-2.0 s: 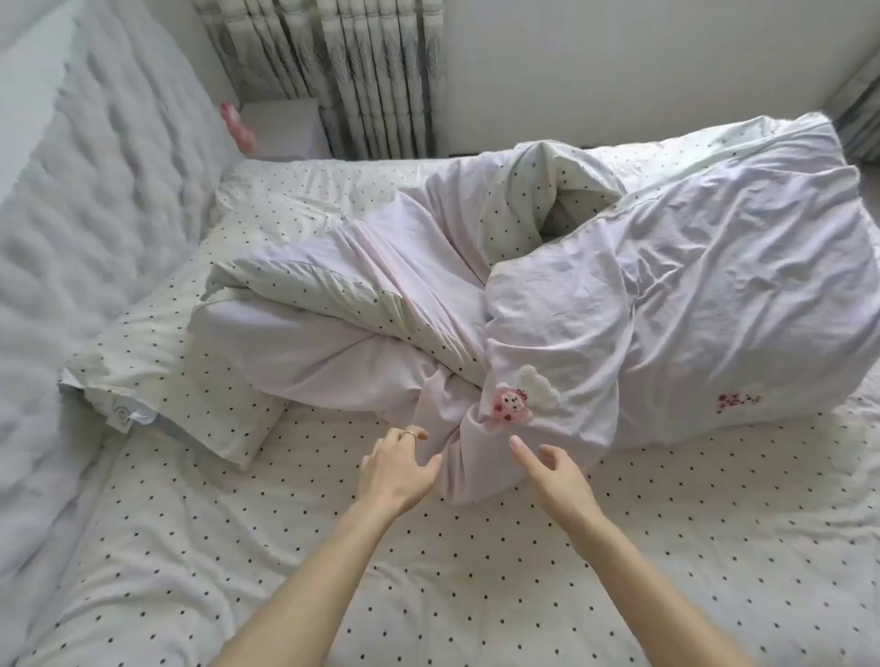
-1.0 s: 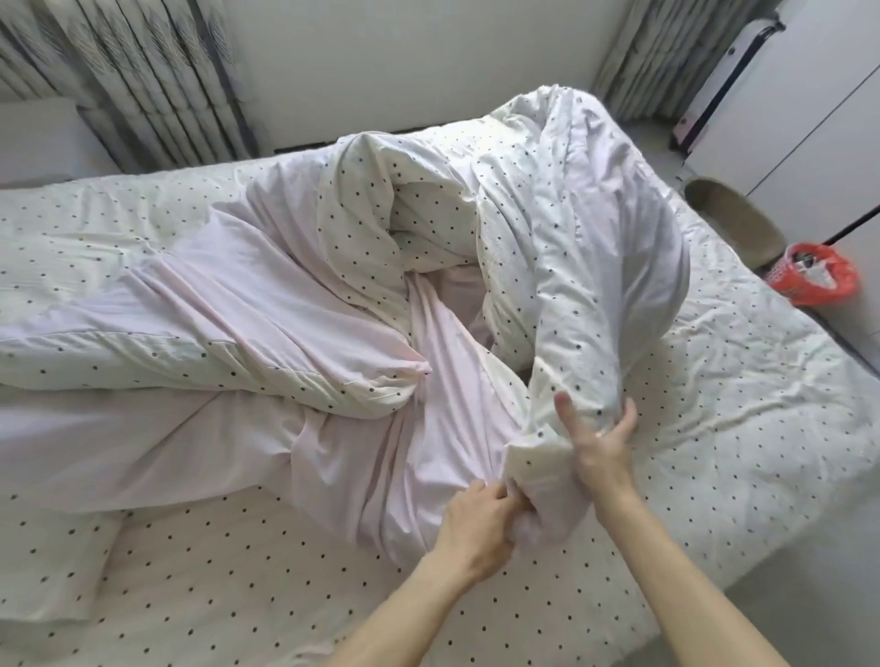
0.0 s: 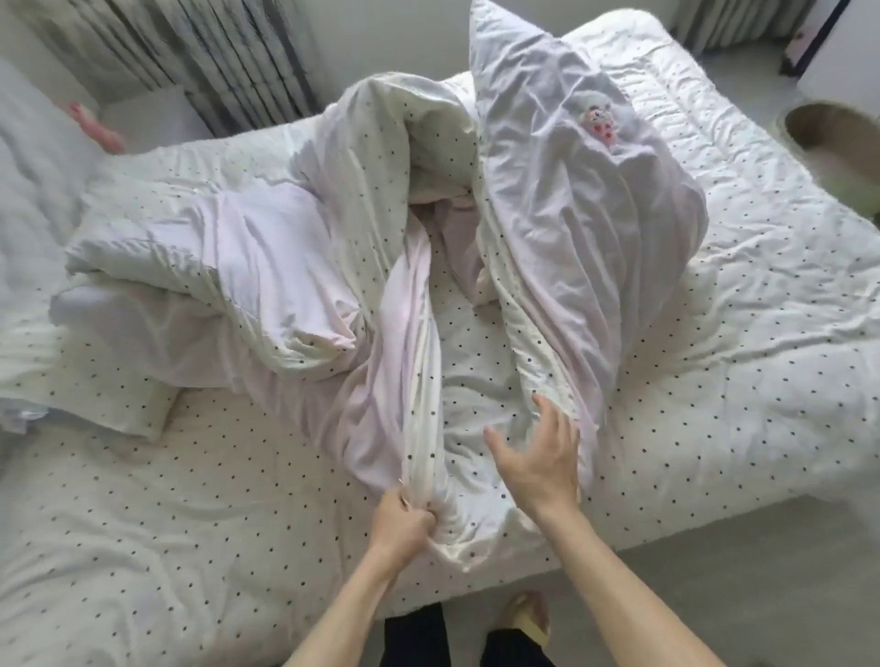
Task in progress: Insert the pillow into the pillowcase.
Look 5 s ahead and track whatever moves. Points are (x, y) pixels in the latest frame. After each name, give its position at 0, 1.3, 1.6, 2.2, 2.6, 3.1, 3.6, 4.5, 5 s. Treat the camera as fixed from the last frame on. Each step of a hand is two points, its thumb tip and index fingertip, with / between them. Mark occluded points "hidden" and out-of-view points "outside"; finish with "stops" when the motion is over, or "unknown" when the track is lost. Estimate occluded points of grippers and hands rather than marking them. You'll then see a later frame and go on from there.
lilac and white polka-dot duvet: (413, 289) (270, 332) (92, 360) (85, 344) outside outside outside (21, 402) (6, 374)
left hand: (426, 532)/(429, 503) (139, 576)/(158, 559) outside/(23, 478) outside/(7, 523) outside outside outside outside outside
right hand: (487, 426)/(536, 395) (258, 365)/(304, 381) (57, 446)/(100, 384) (63, 422)/(126, 414) outside outside outside outside (10, 351)/(33, 348)

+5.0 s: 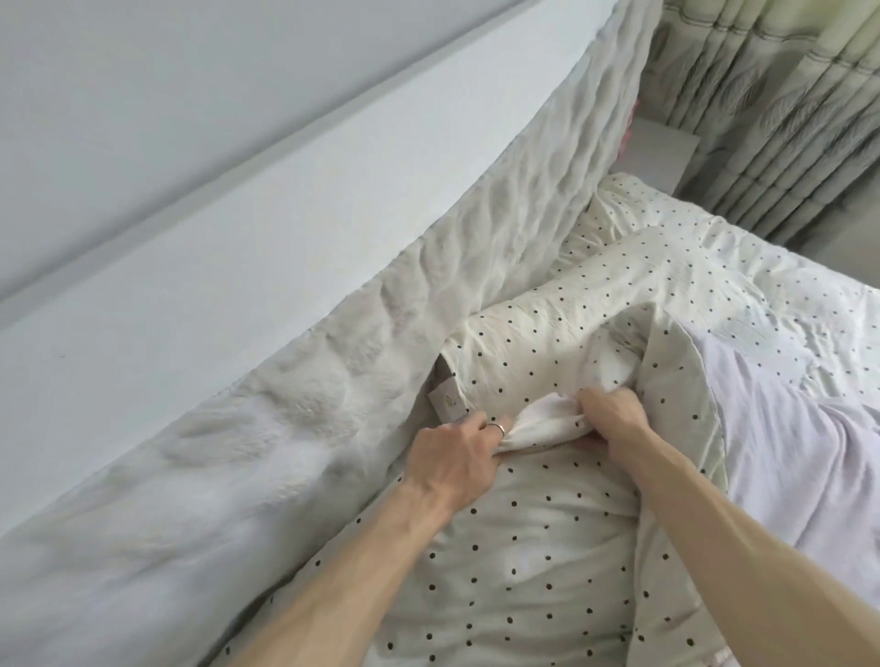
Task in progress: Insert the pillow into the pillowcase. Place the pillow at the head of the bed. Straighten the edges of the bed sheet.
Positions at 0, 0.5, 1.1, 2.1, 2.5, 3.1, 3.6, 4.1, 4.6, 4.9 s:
lilac and white polka-dot duvet: (660, 509) (539, 483) (481, 601) outside outside outside outside outside hidden hidden
left hand: (501, 443)/(507, 414) (412, 464)/(413, 431) outside outside outside outside outside unknown
right hand: (583, 401)/(587, 403) (451, 380)/(487, 337) (359, 606)/(382, 538) outside outside unknown

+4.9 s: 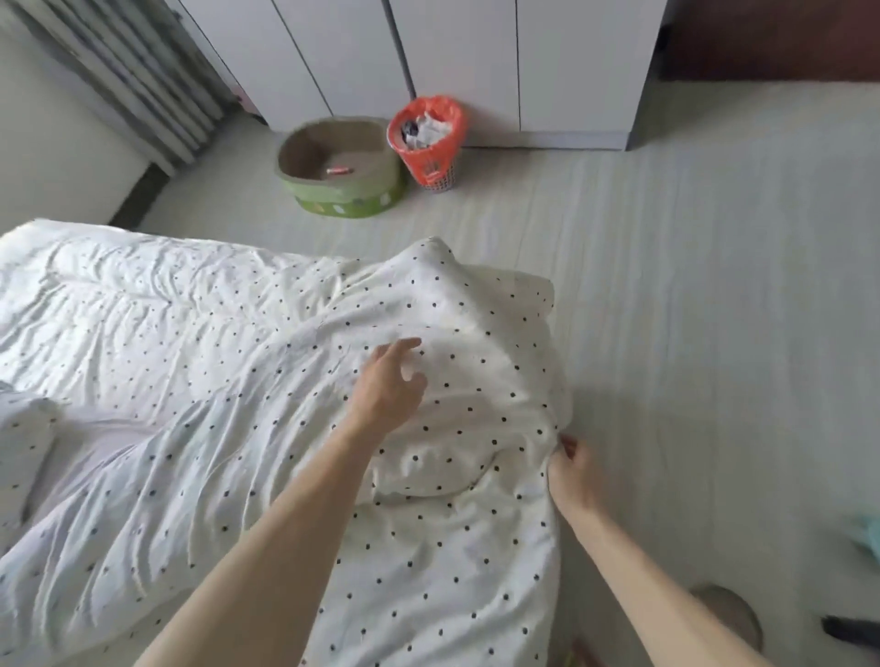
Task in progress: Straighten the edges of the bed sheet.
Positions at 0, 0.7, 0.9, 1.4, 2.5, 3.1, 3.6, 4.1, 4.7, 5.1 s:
lilac and white polka-dot duvet: (316, 468) (310, 437) (300, 424) (378, 297) (234, 497) outside outside outside hidden hidden
left hand: (417, 374)/(418, 337) (313, 358)/(284, 367) (301, 349)/(290, 364) (410, 147)/(401, 142) (371, 546)/(333, 535) outside outside outside unknown
right hand: (549, 438)/(543, 448) (406, 287)/(455, 261) (413, 286)/(452, 266) (564, 173)/(588, 184) (390, 525)/(350, 467) outside outside outside unknown

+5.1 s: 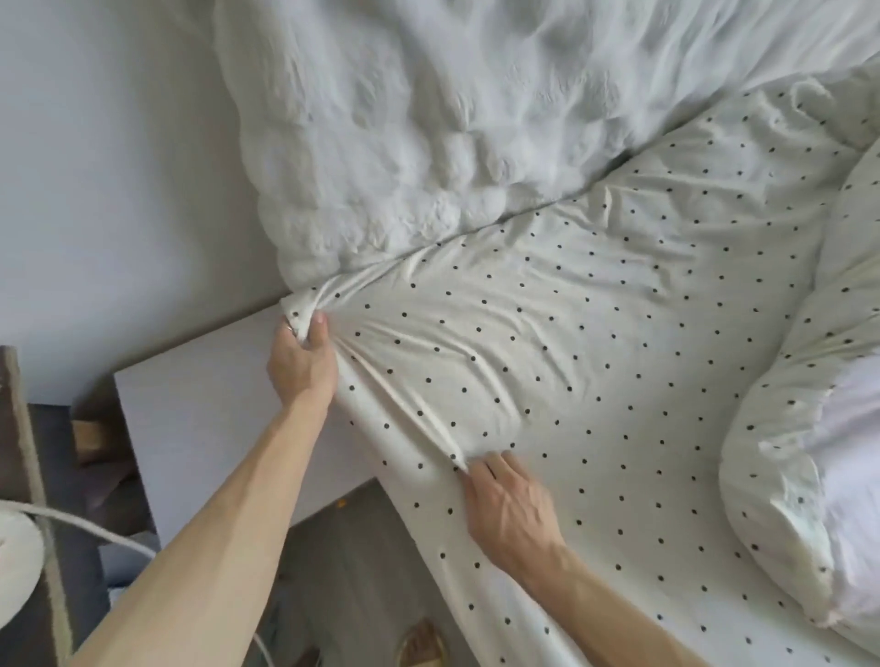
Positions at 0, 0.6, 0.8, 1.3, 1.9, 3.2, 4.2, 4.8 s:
lilac and white polka-dot duvet: (660, 385) (740, 476) (854, 574) outside outside hidden hidden hidden
left hand: (318, 314)/(311, 334) (518, 518)/(530, 469) (581, 560)/(582, 496) outside outside unknown
right hand: (470, 481)/(472, 480) outside outside outside unknown

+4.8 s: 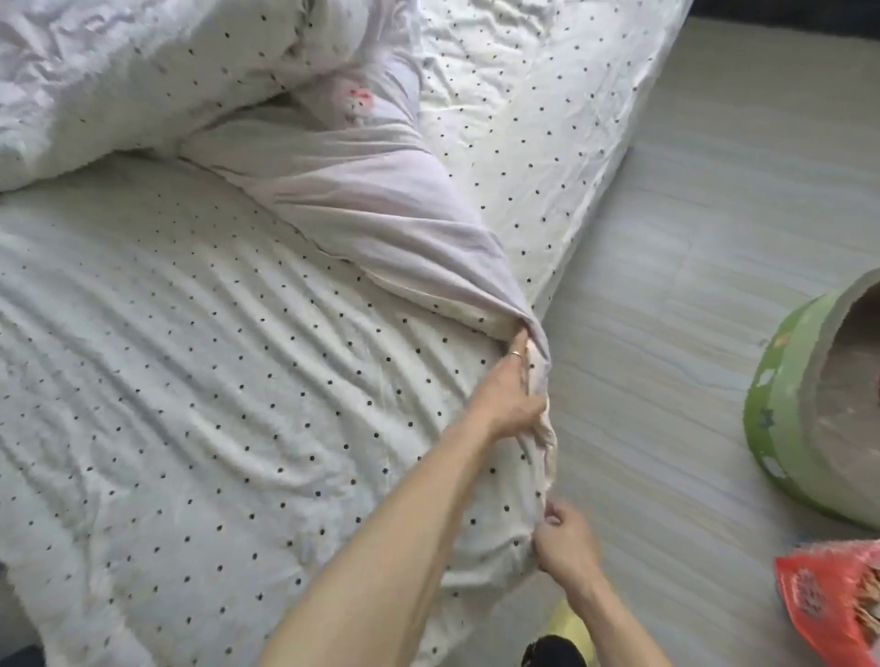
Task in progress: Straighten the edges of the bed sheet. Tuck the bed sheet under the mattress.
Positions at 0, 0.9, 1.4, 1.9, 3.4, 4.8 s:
lilac and white polka-dot duvet: (247, 303) (127, 264) (149, 148) (292, 110) (366, 186) (205, 472)
left hand: (548, 393)/(533, 322) (366, 339)/(364, 325) (281, 167)/(267, 209) (346, 85)/(345, 110) (453, 422)/(449, 447) outside
right hand: (543, 528)/(529, 527) (454, 337)/(438, 254) (398, 235)/(365, 195) (574, 172)/(568, 171) (556, 202)/(556, 222) outside

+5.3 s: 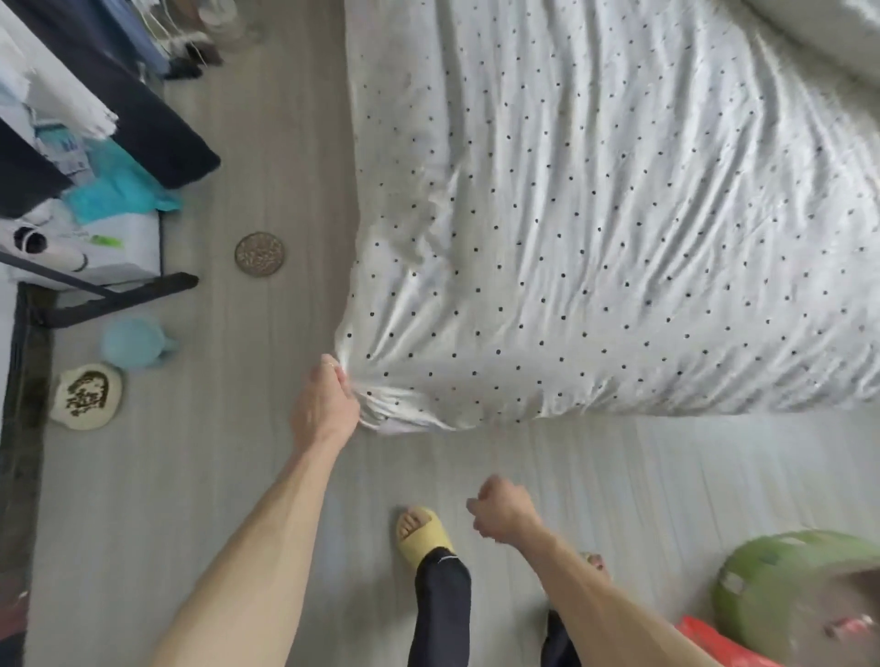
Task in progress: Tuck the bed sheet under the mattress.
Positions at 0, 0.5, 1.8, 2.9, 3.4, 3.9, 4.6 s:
lilac and white polka-dot duvet: (605, 206) (656, 187) outside outside outside outside outside
left hand: (336, 387)/(336, 382) (476, 334)/(482, 288) (874, 305)/outside outside outside outside outside
right hand: (476, 505)/(479, 506) (532, 342)/(571, 281) outside outside outside outside outside

